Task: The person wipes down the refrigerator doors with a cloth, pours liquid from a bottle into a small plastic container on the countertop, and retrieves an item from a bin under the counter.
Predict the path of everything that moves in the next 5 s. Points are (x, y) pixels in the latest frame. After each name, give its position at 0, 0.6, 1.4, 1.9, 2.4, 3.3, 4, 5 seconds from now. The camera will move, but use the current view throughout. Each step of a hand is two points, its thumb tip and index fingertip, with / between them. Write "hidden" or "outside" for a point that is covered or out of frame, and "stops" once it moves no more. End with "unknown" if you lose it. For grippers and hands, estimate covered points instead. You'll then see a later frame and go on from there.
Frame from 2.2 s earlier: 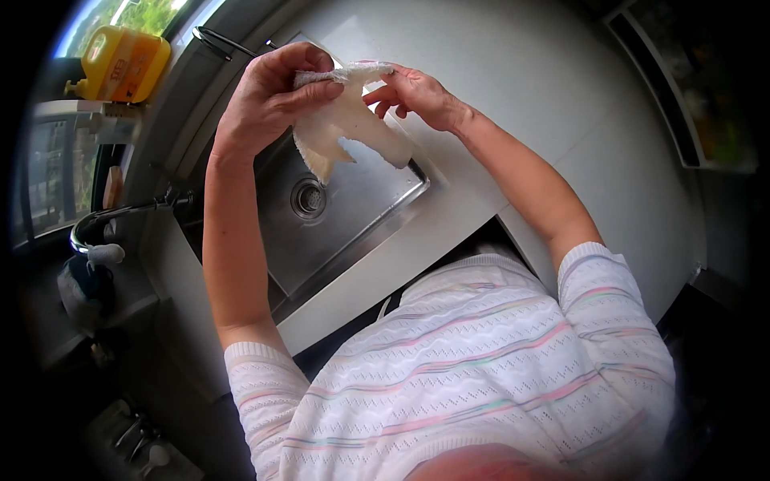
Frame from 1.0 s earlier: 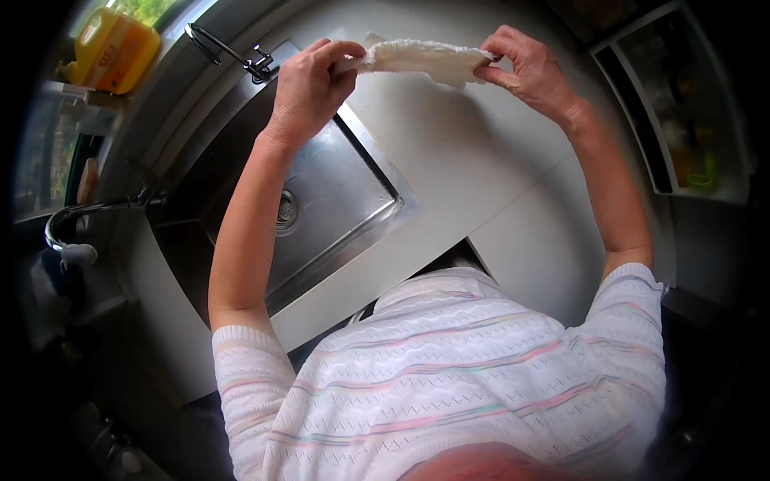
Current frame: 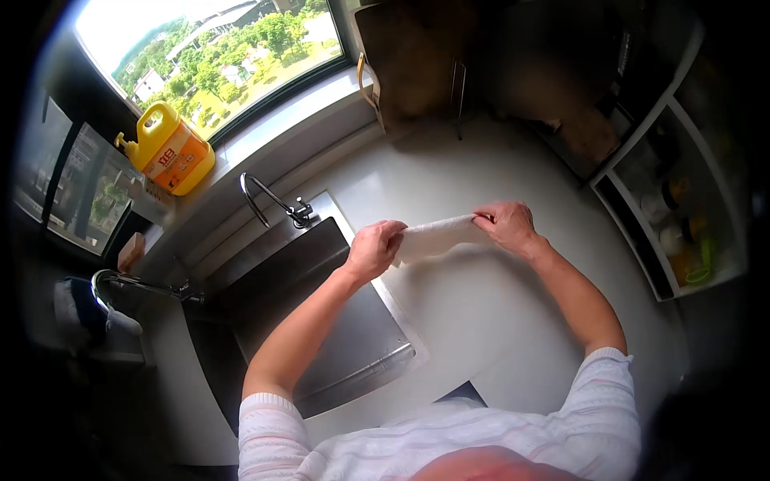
white cleaning cloth: (438, 237) (372, 14) (377, 8) (377, 8) (377, 8) hidden hidden hidden
left hand: (399, 236)/(404, 228) (330, 26)/(330, 13) unknown
right hand: (479, 220)/(477, 215) (420, 56)/(420, 47) unknown

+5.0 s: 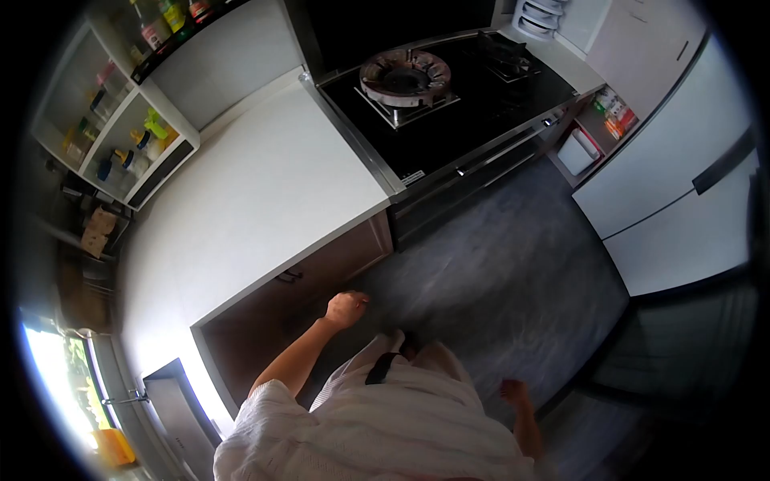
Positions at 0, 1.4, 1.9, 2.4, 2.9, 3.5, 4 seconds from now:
left hand: (361, 305)/(367, 301) (452, 339)/(452, 335) (500, 334)/(499, 333) (586, 349)/(584, 347) (582, 411)/(581, 407) (608, 436)/(607, 435) (618, 435)/(617, 433)
right hand: (505, 380)/(500, 384) (514, 466)/(513, 463) (511, 473)/(510, 469) (509, 480)/(508, 476) outside outside outside

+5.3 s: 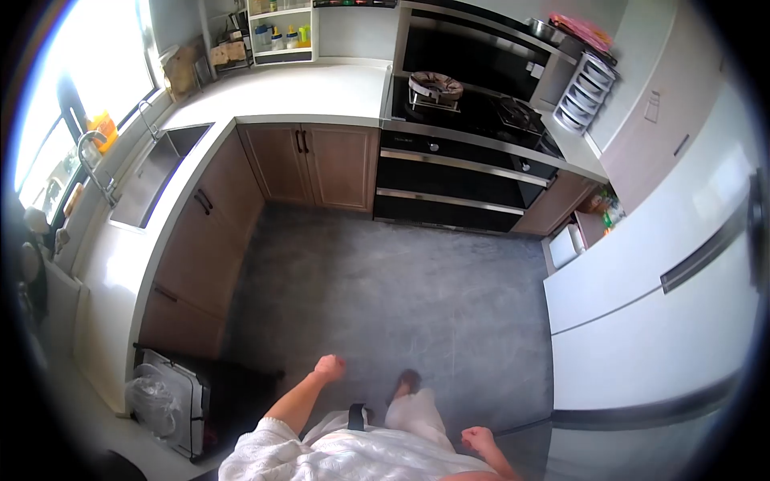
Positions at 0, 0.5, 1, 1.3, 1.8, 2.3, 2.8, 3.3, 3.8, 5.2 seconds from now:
left hand: (343, 365)/(342, 365) (299, 351)/(300, 348) (248, 262)/(249, 263) (255, 241)/(256, 242) (257, 267)/(260, 269) (306, 224)/(308, 227) (422, 217)/(423, 219) (477, 211)/(476, 213) (533, 233)/(533, 236) (525, 257)/(523, 258)
right hand: (463, 432)/(461, 435) (442, 267)/(442, 269) (374, 234)/(375, 238) (375, 210)/(376, 214) (379, 218)/(379, 223) (414, 270)/(412, 275) (504, 286)/(500, 289) (524, 285)/(520, 289) (546, 275)/(543, 277) (534, 278)/(532, 279)

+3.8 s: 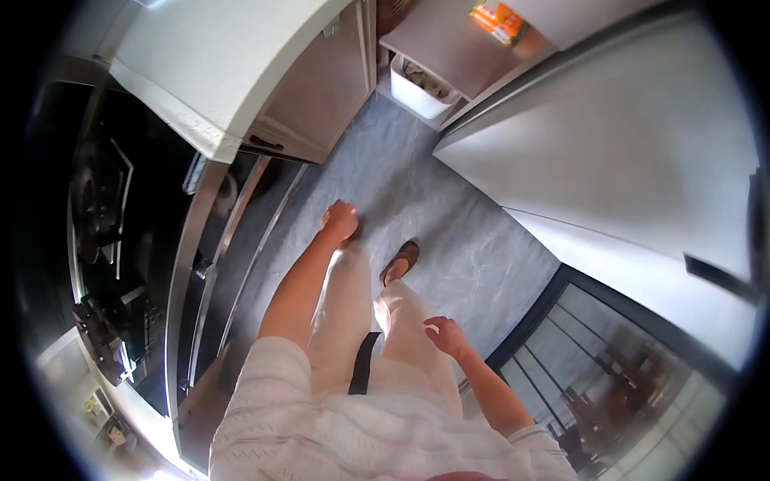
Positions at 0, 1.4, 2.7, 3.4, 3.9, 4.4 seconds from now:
left hand: (350, 217)/(353, 213) (376, 287)/(376, 276) (373, 131)/(375, 125) (385, 91)/(388, 86) (386, 117)/(386, 109) (355, 226)/(355, 202)
right hand: (427, 333)/(426, 323) (414, 315)/(414, 308) (408, 300)/(408, 292) (402, 277)/(402, 269) (403, 278)/(404, 270) (408, 284)/(412, 272)

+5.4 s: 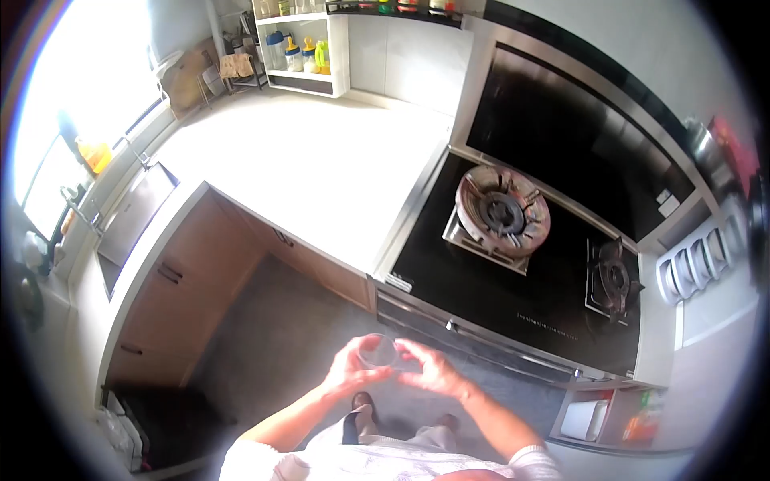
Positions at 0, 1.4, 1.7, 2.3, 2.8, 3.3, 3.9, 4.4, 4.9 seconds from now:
small clear plastic cup: (379, 352) (281, 180) stops
dark sauce bottle with red cap: (409, 6) outside outside (295, 119) (293, 151) (289, 153) (287, 153) stops
left hand: (389, 372)/(377, 341) (282, 181)/(277, 165) (282, 180)/(275, 160) (252, 144)/(256, 123) (269, 139)/(278, 131) (269, 142)/(270, 138) (257, 181)/(259, 162) (266, 162)/(267, 149) (267, 157)/(266, 153)
right hand: (400, 377)/(399, 339) outside outside (310, 141)/(309, 132) (303, 169)/(300, 161) (298, 170)/(294, 163) (303, 168)/(303, 162) stops

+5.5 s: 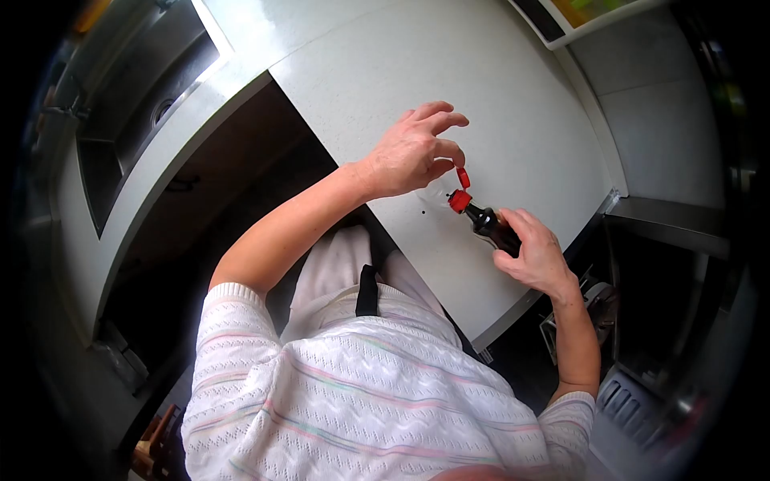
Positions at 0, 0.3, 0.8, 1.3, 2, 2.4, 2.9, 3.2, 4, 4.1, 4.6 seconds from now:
dark sauce bottle with red cap: (494, 230) (494, 228) (494, 226) (491, 222) (492, 226) (489, 233) (491, 237) (708, 212) hidden hidden hidden
left hand: (447, 165)/(453, 164) (444, 162)/(453, 162) (442, 153)/(475, 151) (432, 154)/(466, 155) (431, 157)/(459, 163) (444, 188)/(476, 180) (454, 201)/(509, 183) (469, 140)/(526, 95) (318, 183)/(329, 162) (311, 182)/(325, 164) (280, 198)/(288, 181)
right hand: (504, 250)/(502, 215) (503, 250)/(502, 214) (503, 248)/(502, 212) (503, 245)/(501, 210) (496, 245)/(497, 211) (486, 247)/(486, 211) (481, 247)/(485, 208) (711, 223)/(716, 193) unknown

